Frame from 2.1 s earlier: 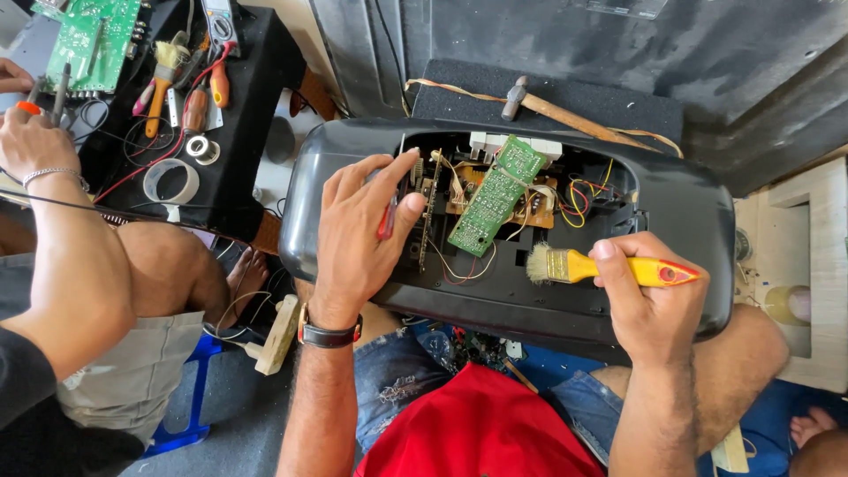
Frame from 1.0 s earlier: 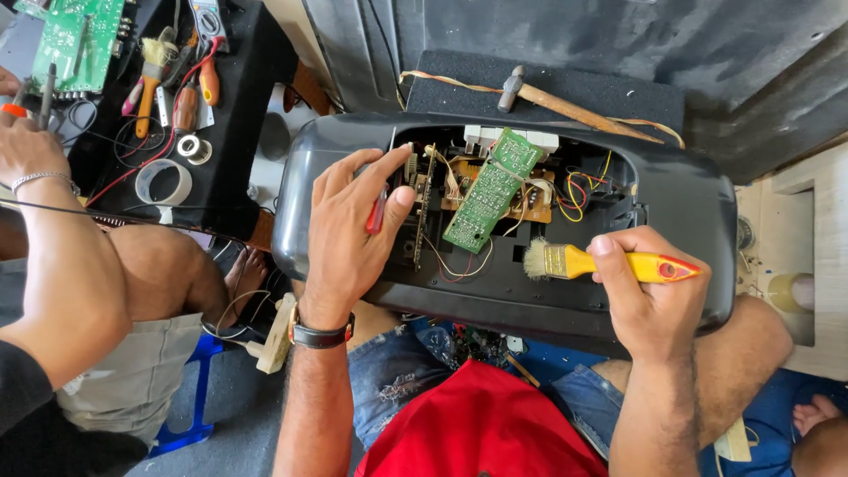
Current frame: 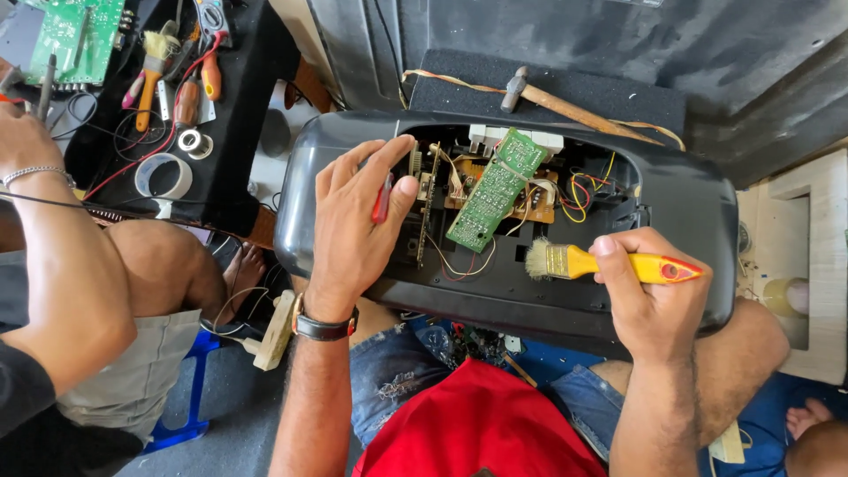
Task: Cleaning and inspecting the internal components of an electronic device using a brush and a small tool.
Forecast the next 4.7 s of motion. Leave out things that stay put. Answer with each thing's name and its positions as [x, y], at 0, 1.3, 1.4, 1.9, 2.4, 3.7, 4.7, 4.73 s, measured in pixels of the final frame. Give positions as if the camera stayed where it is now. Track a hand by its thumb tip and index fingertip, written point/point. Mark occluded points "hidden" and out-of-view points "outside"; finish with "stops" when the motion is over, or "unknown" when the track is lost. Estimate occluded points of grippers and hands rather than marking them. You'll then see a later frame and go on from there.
left hand: [417, 184]/[406, 143] [414, 188]/[408, 153] [412, 187]/[409, 156] [411, 190]/[410, 159] [419, 193]/[415, 166] [423, 195]/[413, 147] [413, 188]/[410, 155] [414, 189]/[409, 154]

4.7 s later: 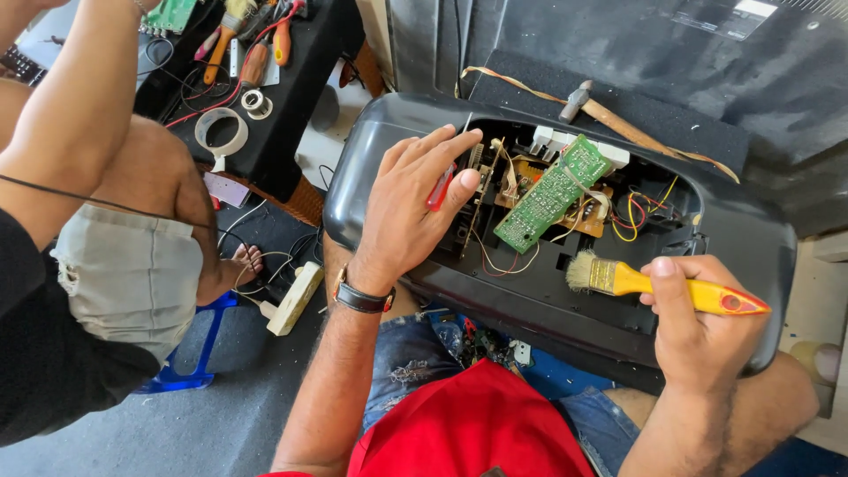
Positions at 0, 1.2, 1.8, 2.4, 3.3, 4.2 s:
yellow paintbrush with red tip: [665, 288] [651, 288] [653, 293] [625, 286] [623, 285] [689, 310]
small red-handled screwdriver: [444, 182] [441, 185] [424, 185] [430, 185] stops
left hand: [476, 176]/[474, 141] [477, 178]/[473, 138] [458, 180]/[469, 148] [465, 181]/[469, 148] [466, 175]/[472, 146] [467, 174]/[473, 145]
right hand: [661, 268]/[653, 273] [645, 270]/[640, 276] [644, 268]/[625, 287] [615, 278]/[613, 280] [615, 271]/[599, 263] [738, 291]/[656, 297]

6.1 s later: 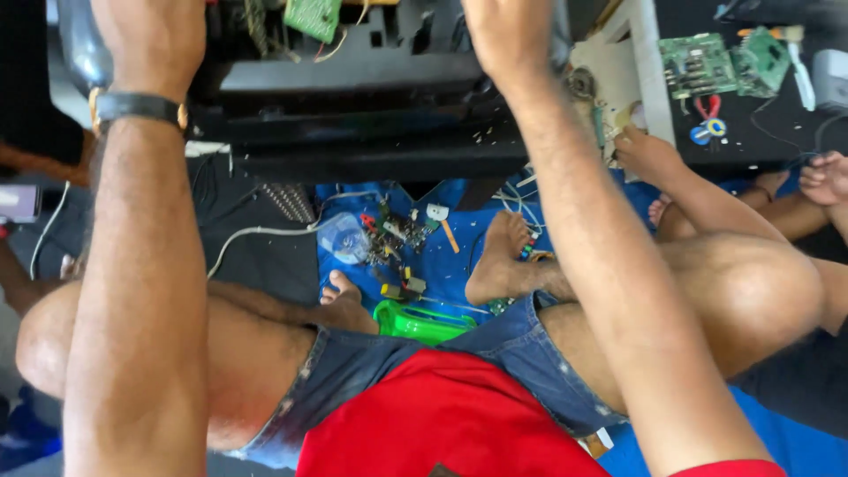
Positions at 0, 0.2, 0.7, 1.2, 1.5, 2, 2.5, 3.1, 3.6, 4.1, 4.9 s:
black boombox with exposed circuit boards: [331, 40] [322, 40] [320, 51] [320, 52] [337, 38] [342, 36] [345, 38] [318, 37] [314, 41] [310, 33] [294, 22]
right hand: outside/[473, 26] outside outside outside outside outside outside outside outside outside outside

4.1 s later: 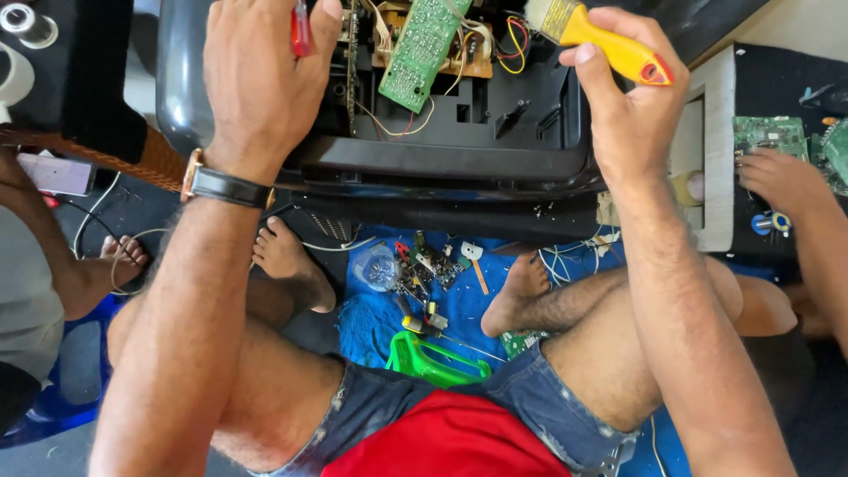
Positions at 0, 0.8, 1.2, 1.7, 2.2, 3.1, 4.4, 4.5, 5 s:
yellow paintbrush with red tip: [598, 41] [561, 57] [558, 82] [553, 95] [732, 63] [524, 209] [602, 126] [596, 124] [613, 106]
small red-handled screwdriver: [301, 24] [323, 25] [324, 44] [351, 66] [434, 177] outside outside outside outside
black boombox with exposed circuit boards: [404, 90] [397, 84] [409, 70] [408, 83] [424, 87] [413, 100] [384, 98] stops
left hand: [334, 9]/outside outside [366, 30]/outside [395, 48]/[370, 9] [478, 200]/[465, 120] outside outside outside outside
right hand: [583, 54]/[595, 18] [551, 44]/[550, 46] [537, 83]/[529, 94] [533, 76]/[538, 93] [740, 24]/[712, 46] [514, 190]/[524, 201] [569, 122]/[556, 124] [564, 94]/[567, 127] [593, 84]/[594, 91]

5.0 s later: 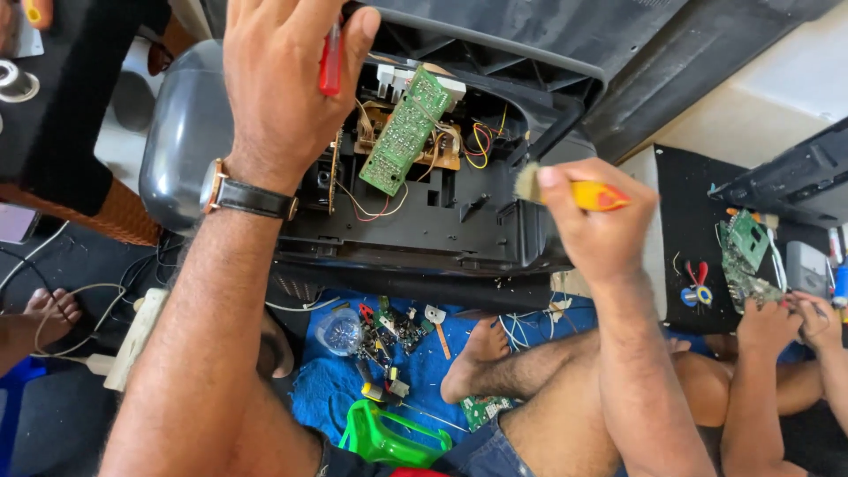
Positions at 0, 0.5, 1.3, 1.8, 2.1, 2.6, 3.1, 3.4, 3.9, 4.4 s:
yellow paintbrush with red tip: [570, 192] [564, 208] [364, 281] [278, 299] [302, 325] [367, 333] [531, 325] [512, 330] [432, 308] [488, 328]
small red-handled screwdriver: [331, 52] [330, 53] [315, 34] [306, 31] [308, 44] [326, 44] [339, 47] [332, 51] [336, 47] [325, 54]
black boombox with exposed circuit boards: [374, 166] [378, 163] [386, 187] [353, 185] [346, 195] [372, 183] [388, 176] [386, 177] [398, 181] [384, 185]
left hand: [374, 9]/outside [378, 11]/outside [350, 25]/outside [338, 21]/[340, 4] [340, 31]/[340, 14] [362, 27]/[363, 12] [374, 20]/[360, 19] [375, 27]/[359, 17] [380, 24]/[372, 14] [362, 27]/[358, 16]
right hand: [554, 173]/[555, 178] [559, 185]/[559, 184] [353, 308]/[334, 273] [271, 294]/[267, 293] [301, 328]/[267, 313] [374, 398]/[340, 342] [518, 348]/[494, 332] [498, 344]/[487, 327] [413, 336]/[402, 319] [478, 328]/[474, 314]

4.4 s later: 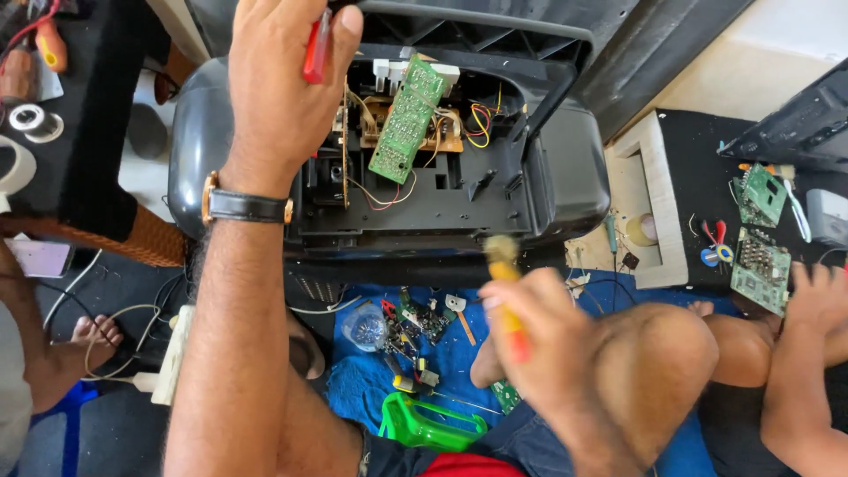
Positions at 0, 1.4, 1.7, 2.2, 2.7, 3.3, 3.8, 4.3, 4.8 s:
yellow paintbrush with red tip: [509, 297] [603, 291] [462, 312] [644, 286] [608, 237] [552, 155] [559, 182] [532, 109] [508, 106]
small red-handled screwdriver: [319, 42] [321, 48] [316, 53] [319, 58] [316, 63] [321, 50] [323, 51] [325, 42] [321, 55]
black boombox with exposed circuit boards: [391, 166] [401, 169] [409, 168] [403, 173] [401, 167] [396, 159] [385, 163] [386, 155] [390, 165]
left hand: [352, 11]/[347, 1] [361, 24]/outside [362, 21]/[366, 2] [360, 26]/[360, 5] [356, 25]/[351, 4] [357, 19]/outside [361, 21]/outside [360, 14]/outside [352, 31]/outside
right hand: [498, 298]/[493, 284] [569, 303]/[569, 289] [466, 324]/[458, 309] [615, 289]/[616, 275] [571, 228]/[558, 225] [538, 153]/[531, 144] [553, 174]/[535, 183] [514, 132]/[509, 102] [496, 121]/[488, 110]

